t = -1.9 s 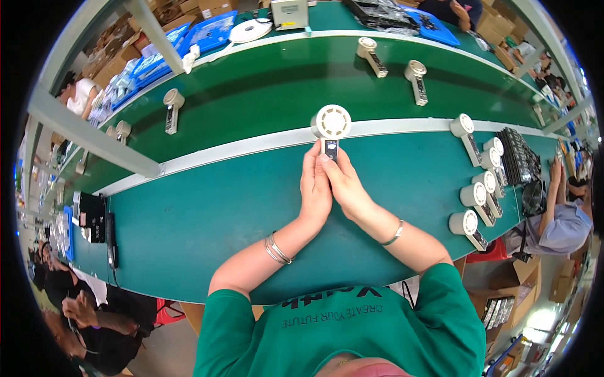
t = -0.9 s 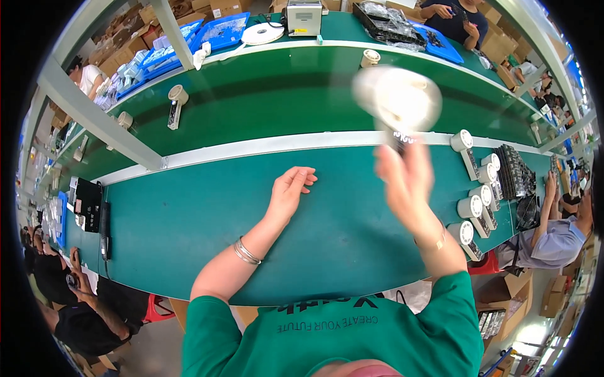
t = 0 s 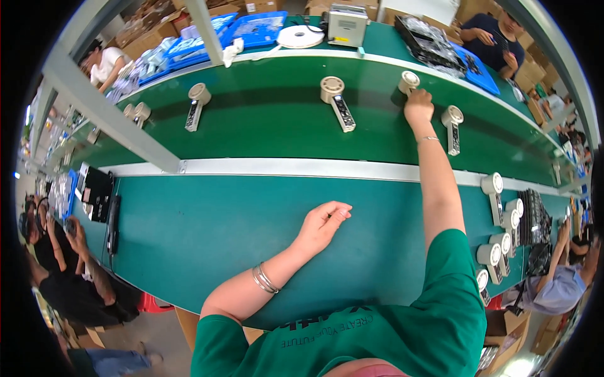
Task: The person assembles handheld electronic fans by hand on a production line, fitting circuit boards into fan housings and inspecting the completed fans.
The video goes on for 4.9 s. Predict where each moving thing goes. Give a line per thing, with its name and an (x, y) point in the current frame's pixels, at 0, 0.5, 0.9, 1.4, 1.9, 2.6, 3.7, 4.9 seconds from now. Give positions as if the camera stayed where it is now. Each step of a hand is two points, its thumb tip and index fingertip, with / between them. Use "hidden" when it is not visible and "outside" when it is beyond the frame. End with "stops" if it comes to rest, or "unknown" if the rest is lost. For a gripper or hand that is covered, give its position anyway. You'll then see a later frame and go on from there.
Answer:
white handheld fan with exposed circuit board: (411, 87) (388, 95) (258, 220) (312, 207) (312, 216) (278, 240) (263, 272) (262, 264)
white handheld fan with exposed circuit board: (453, 126) (453, 126) (453, 126) (435, 124) (414, 131) (353, 201) (362, 198) (362, 200)
left hand: (335, 213)/(341, 212) (346, 205)/(346, 206) (330, 172)/(323, 156) (305, 201)/(309, 194) (312, 216)/(311, 211) (305, 220)/(307, 210) (319, 212)/(320, 201) (322, 214)/(324, 206)
right hand: (393, 100)/(403, 96) (392, 96)/(395, 102) (332, 195)/(329, 172) (434, 128)/(445, 136) (405, 145)/(409, 142) (364, 208)/(356, 214) (374, 198)/(366, 207) (376, 204)/(368, 211)

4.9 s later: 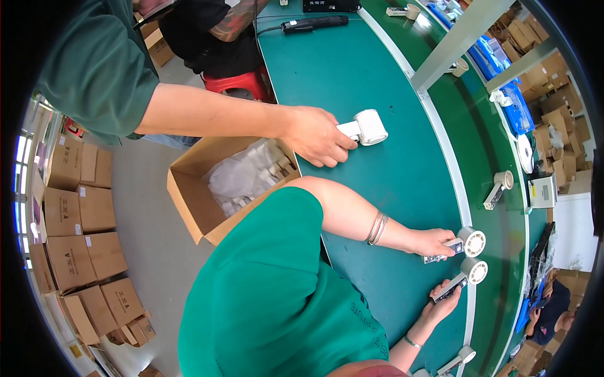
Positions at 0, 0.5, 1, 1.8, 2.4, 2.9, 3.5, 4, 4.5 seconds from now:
white handheld fan with exposed circuit board: (461, 245) (460, 244) (459, 245) (453, 252) (449, 254) stops
left hand: (454, 254)/(454, 250) (453, 253)/(453, 250) (455, 253)/(454, 250) (446, 259)/(437, 255) (438, 263)/(433, 253) (438, 264)/(433, 252) (439, 265)/(433, 253) (439, 261)/(433, 248) (341, 141)/(338, 129)
right hand: (461, 287)/(453, 284) (461, 287)/(452, 283) (462, 286)/(454, 280) (459, 284)/(454, 280) (457, 285)/(452, 282) (457, 285)/(454, 280) (457, 285)/(455, 280) (455, 284)/(453, 281) (468, 267)/(480, 260)

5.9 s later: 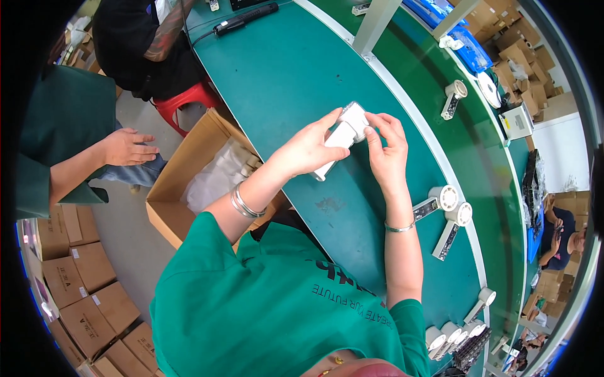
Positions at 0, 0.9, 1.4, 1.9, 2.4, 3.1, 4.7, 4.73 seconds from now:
white handheld fan: (343, 135) (345, 141) (348, 140) (354, 135) (355, 133) (363, 141) (375, 122) (375, 122)
left hand: (346, 154)/(337, 113) (348, 159)/(342, 120) (353, 162)/(345, 118) (358, 153)/(347, 116) (363, 151)/(345, 113) (368, 163)/(353, 120) (370, 153)/(369, 90) (369, 153)/(369, 92)
right hand: (368, 130)/(368, 116) (370, 130)/(368, 121) (372, 127)/(372, 119) (399, 118)/(397, 118) (383, 124)/(404, 101) (402, 117)/(389, 110) (391, 132)/(419, 100) (391, 132)/(420, 100)

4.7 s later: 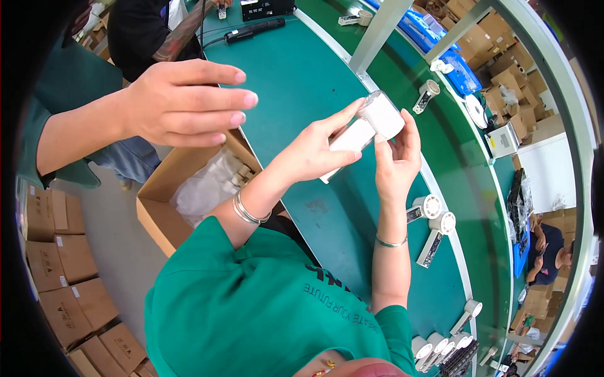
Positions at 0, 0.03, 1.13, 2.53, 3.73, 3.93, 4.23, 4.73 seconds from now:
white handheld fan with exposed circuit board: (421, 210) (421, 210) (421, 210) (421, 210) (421, 210) (421, 210) (421, 210) (437, 193)
white handheld fan with exposed circuit board: (437, 233) (437, 233) (437, 233) (437, 233) (439, 231) (442, 233) (443, 229) (457, 216)
white handheld fan: (363, 131) (364, 131) (216, 35) (295, 103) (94, 51) hidden hidden hidden
left hand: (357, 153)/(359, 98) (357, 153)/(358, 101) (204, 50)/(223, 46) (290, 102)/(289, 76) (93, 53)/(99, 48) (176, 33)/(185, 28) (400, 214)/(399, 190) (425, 204)/(424, 197)
right hand: (377, 137)/(403, 110) (377, 136)/(404, 110) (352, 132)/(356, 130) (359, 79)/(369, 76) (416, 243)/(426, 244) (424, 247)/(431, 247) (430, 233)/(432, 231) (448, 223)/(444, 216)

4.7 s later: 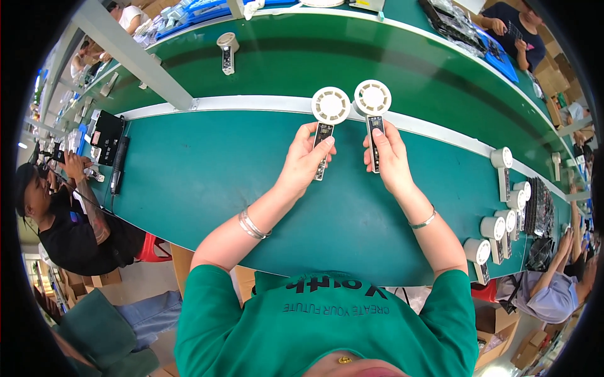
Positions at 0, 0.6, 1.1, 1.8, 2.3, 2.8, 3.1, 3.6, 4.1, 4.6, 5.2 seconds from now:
white handheld fan with exposed circuit board: (327, 123) (319, 123) (321, 126) (316, 124) (319, 126) (322, 129) (317, 123) (317, 127) (314, 127) (307, 123) (318, 119)
white handheld fan with exposed circuit board: (374, 116) (369, 120) (365, 124) (365, 124) (370, 126) (364, 133) (356, 126) (362, 128) (359, 129) (349, 122) (357, 135)
right hand: (376, 130)/(370, 123) (376, 137)/(369, 129) (374, 140)/(368, 131) (375, 141)/(371, 129) (377, 143)/(374, 129) (379, 142)/(377, 129) (372, 137)/(372, 126) (374, 143)/(370, 130) (371, 144)/(367, 132) (360, 140)/(361, 127) (375, 127)/(372, 122)

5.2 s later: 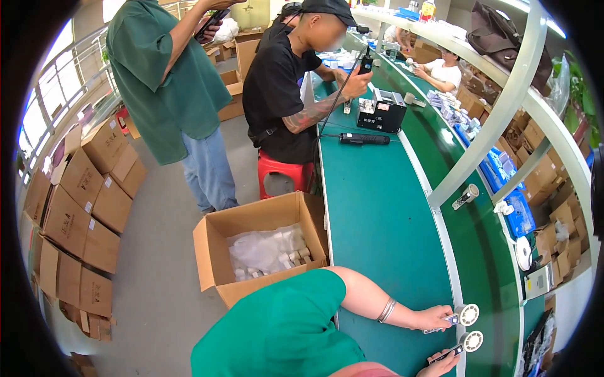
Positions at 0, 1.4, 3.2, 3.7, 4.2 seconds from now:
white handheld fan with exposed circuit board: (458, 318) (383, 310) (367, 285) (421, 287) (484, 272)
white handheld fan with exposed circuit board: (462, 347) outside hidden outside hidden
left hand: (451, 326)/(452, 322) (370, 305)/(383, 304) (355, 314)/(383, 283) (398, 293)/(412, 276) (468, 292)/(479, 266)
right hand: (456, 351)/(457, 348) outside unknown

